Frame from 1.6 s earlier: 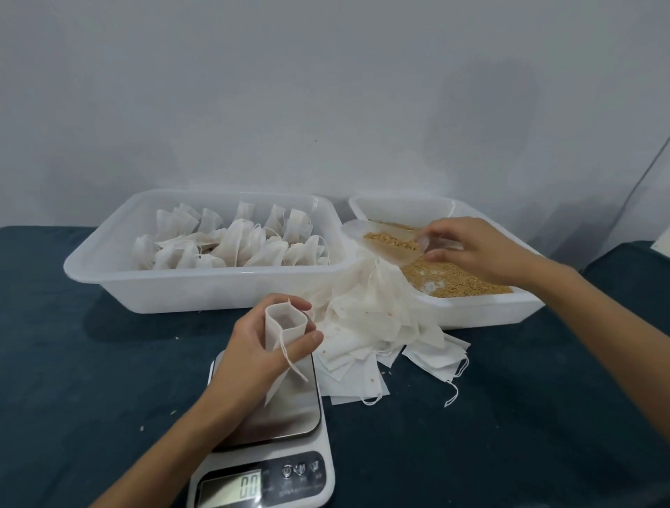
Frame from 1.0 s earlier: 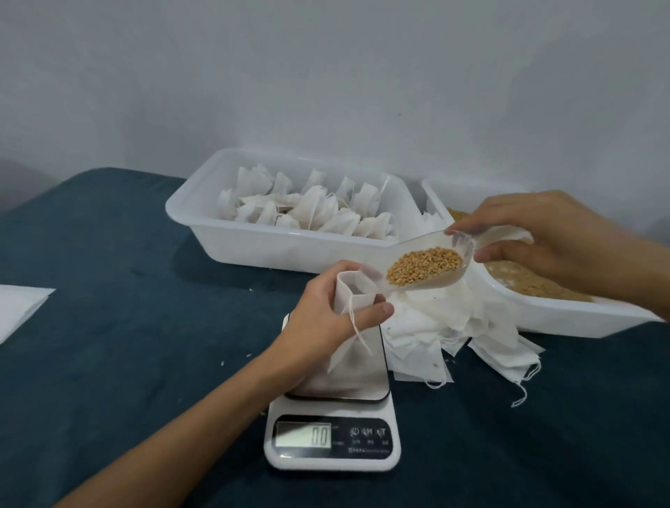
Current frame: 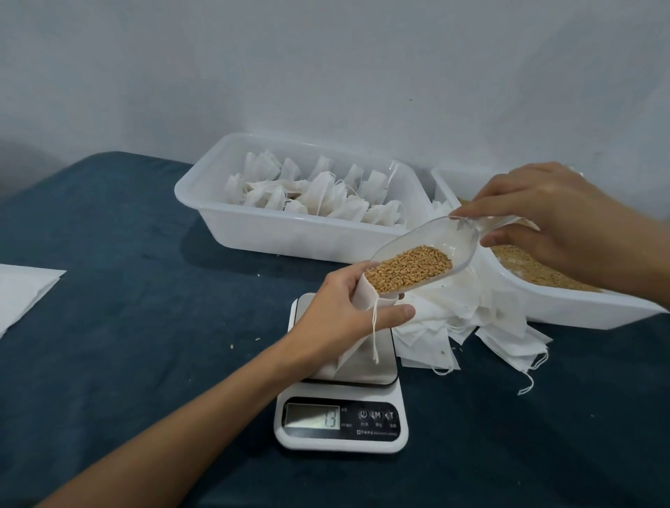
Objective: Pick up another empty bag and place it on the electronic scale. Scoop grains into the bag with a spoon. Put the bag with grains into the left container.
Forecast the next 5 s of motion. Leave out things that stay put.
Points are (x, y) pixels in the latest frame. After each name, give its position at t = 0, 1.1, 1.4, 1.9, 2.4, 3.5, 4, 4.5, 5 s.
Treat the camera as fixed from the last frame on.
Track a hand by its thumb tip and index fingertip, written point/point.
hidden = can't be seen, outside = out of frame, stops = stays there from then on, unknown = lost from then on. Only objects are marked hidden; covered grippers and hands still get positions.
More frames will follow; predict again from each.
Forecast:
clear plastic scoop: (429, 253) (429, 248) (427, 245) (424, 242) (421, 242) (504, 229) (501, 256) (518, 273) (518, 273)
white drawstring bag: (366, 314) (364, 313) (364, 312) (363, 312) (361, 313) (367, 316) (365, 290) (364, 161) (373, 198)
left hand: (404, 313)/(395, 273) (400, 309)/(395, 273) (405, 309)/(394, 269) (404, 306)/(395, 263) (403, 304)/(393, 262) (409, 307)/(398, 262) (376, 258)/(388, 253) (366, 136)/(372, 136) (367, 183)/(369, 189)
right hand: (485, 241)/(457, 218) (485, 235)/(458, 211) (483, 231)/(456, 209) (483, 225)/(457, 204) (480, 217)/(455, 200) (533, 258)/(541, 261) (532, 270)/(532, 268) (494, 228)/(484, 221) (500, 237)/(489, 225)

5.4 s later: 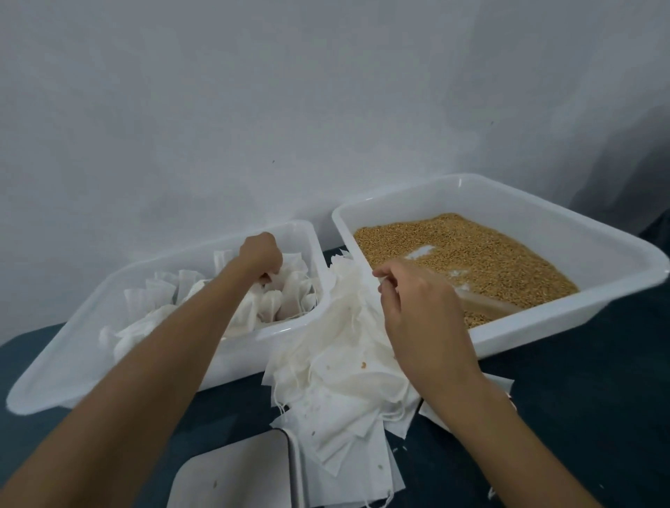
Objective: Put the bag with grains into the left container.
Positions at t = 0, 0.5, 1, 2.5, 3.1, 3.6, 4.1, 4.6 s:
white drawstring bag: hidden hidden (317, 351) (257, 412) (250, 413) (236, 404) (241, 388) (253, 394)
left hand: (271, 268)/(271, 271) (294, 270)/(296, 270) (303, 359)/(308, 369) (223, 414)/(209, 405) (242, 414)/(242, 422) (226, 403)/(206, 372) (216, 397)/(224, 399) (209, 392)/(219, 393)
right hand: (390, 282)/(375, 270) (401, 266)/(387, 258) (392, 268)/(378, 261) (264, 400)/(297, 381) (264, 402)/(254, 408) (263, 386)/(258, 386) (279, 365)/(276, 374) (264, 380)/(282, 393)

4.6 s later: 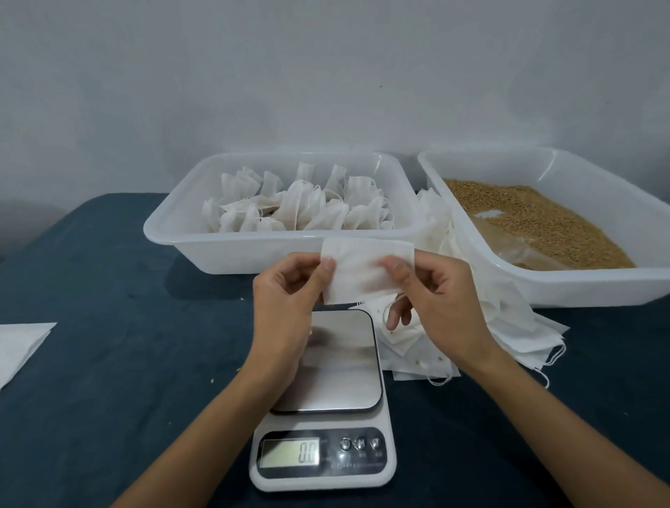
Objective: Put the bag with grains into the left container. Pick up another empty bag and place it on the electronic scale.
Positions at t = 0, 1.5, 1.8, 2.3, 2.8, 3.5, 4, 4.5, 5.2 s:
clear plastic scoop: (510, 247) (510, 247) (510, 247) (516, 245) (592, 217) (505, 240) (506, 238) (501, 218) (393, 249)
white drawstring bag: (366, 270) (371, 293) (367, 306) (341, 296) (335, 293) (337, 295) (333, 291) (337, 294) (338, 295)
left hand: (328, 260)/(334, 264) (345, 320)/(363, 252) (388, 322)/(381, 278) (374, 300)/(362, 272) (371, 295)/(359, 272) (372, 297)/(363, 275) (369, 293)/(357, 272) (370, 296)/(361, 276) (372, 295)/(363, 274)
right hand: (391, 256)/(384, 278) (403, 261)/(366, 296) (405, 262)/(389, 311) (522, 270)/(537, 258) (600, 256)/(620, 244) (525, 259)/(535, 257) (529, 254)/(543, 257) (531, 226)/(540, 233) (452, 245)/(434, 227)

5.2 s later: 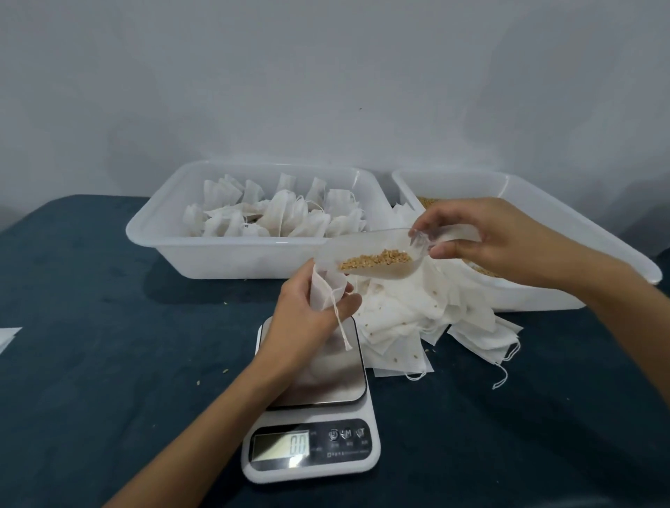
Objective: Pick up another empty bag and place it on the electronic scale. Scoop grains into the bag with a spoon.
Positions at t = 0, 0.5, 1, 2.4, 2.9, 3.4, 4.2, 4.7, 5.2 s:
clear plastic scoop: (377, 256) (399, 251) (387, 258) (373, 259) (372, 257) (369, 257) (361, 252) (362, 251) (384, 224)
left hand: (359, 297)/(349, 278) (362, 301)/(356, 277) (366, 305)/(357, 276) (366, 304)/(350, 267) (364, 302)/(349, 265) (363, 302)/(346, 265) (360, 300)/(343, 265) (361, 304)/(345, 268) (360, 295)/(341, 260)
right hand: (428, 253)/(413, 237) (450, 236)/(425, 219) (441, 238)/(416, 222) (428, 232)/(405, 217) (428, 231)/(404, 215) (424, 226)/(401, 211) (421, 221)/(394, 204) (425, 213)/(394, 199) (445, 213)/(432, 192)

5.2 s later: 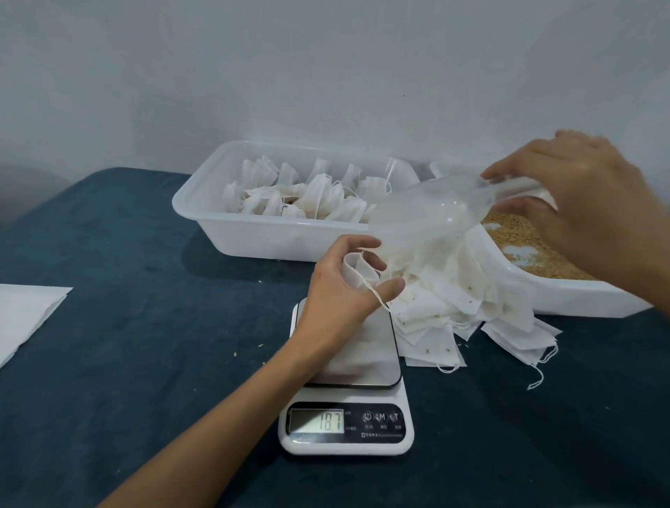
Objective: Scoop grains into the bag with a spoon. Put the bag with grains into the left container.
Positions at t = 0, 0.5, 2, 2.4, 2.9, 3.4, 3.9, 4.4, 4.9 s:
clear plastic scoop: (434, 212) (520, 202) (521, 247) stops
white drawstring bag: (359, 278) (354, 276) (337, 147) (347, 188) hidden hidden hidden hidden hidden
white drawstring bag: hidden hidden hidden hidden hidden (433, 286) (437, 280) (427, 246) (355, 286)
left hand: (403, 282)/(385, 245) (405, 281)/(376, 234) (328, 134)/(336, 138) (345, 170)/(344, 172) (403, 170)/(407, 158) (402, 275)/(417, 281) (428, 280)/(427, 277) (415, 256)/(405, 262) (348, 281)/(357, 266)
right hand: (500, 204)/(488, 181) (533, 223)/(545, 218) (514, 222)/(508, 221) (525, 219)/(516, 219) (523, 218)/(512, 222) (534, 214)/(523, 216) (536, 213)/(525, 215) (492, 218)/(471, 208) (388, 259)/(379, 265)

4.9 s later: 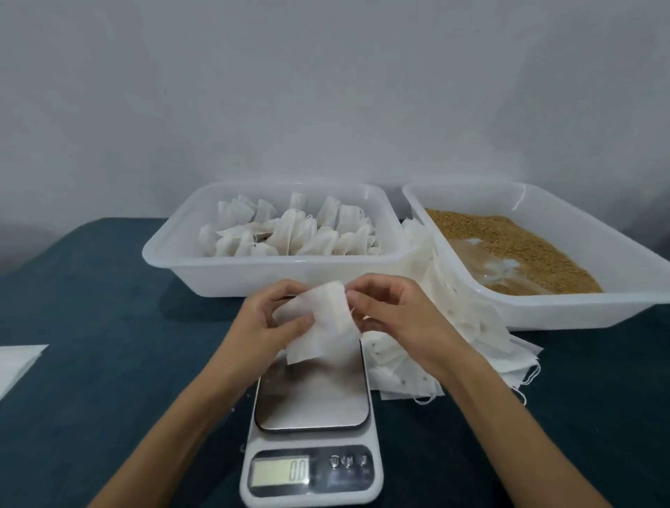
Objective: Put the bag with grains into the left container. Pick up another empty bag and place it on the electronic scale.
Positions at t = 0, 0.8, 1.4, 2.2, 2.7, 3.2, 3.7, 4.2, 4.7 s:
white drawstring bag: (318, 323) (327, 325) (332, 309) (332, 308) (337, 308) (332, 305) (334, 308) (335, 313) (346, 337)
left hand: (312, 318)/(318, 302) (310, 310)/(308, 306) (329, 316)/(330, 317) (320, 308)/(313, 285) (306, 298)/(311, 310) (300, 296)/(309, 301) (294, 292)/(304, 293) (301, 299)/(315, 295) (368, 368)/(361, 302)
right hand: (347, 293)/(339, 300) (352, 317)/(355, 326) (346, 315)/(337, 312) (357, 297)/(351, 307) (370, 289)/(367, 293) (357, 299)/(351, 319) (359, 296)/(342, 303) (354, 308)/(374, 343) (364, 289)/(352, 328)

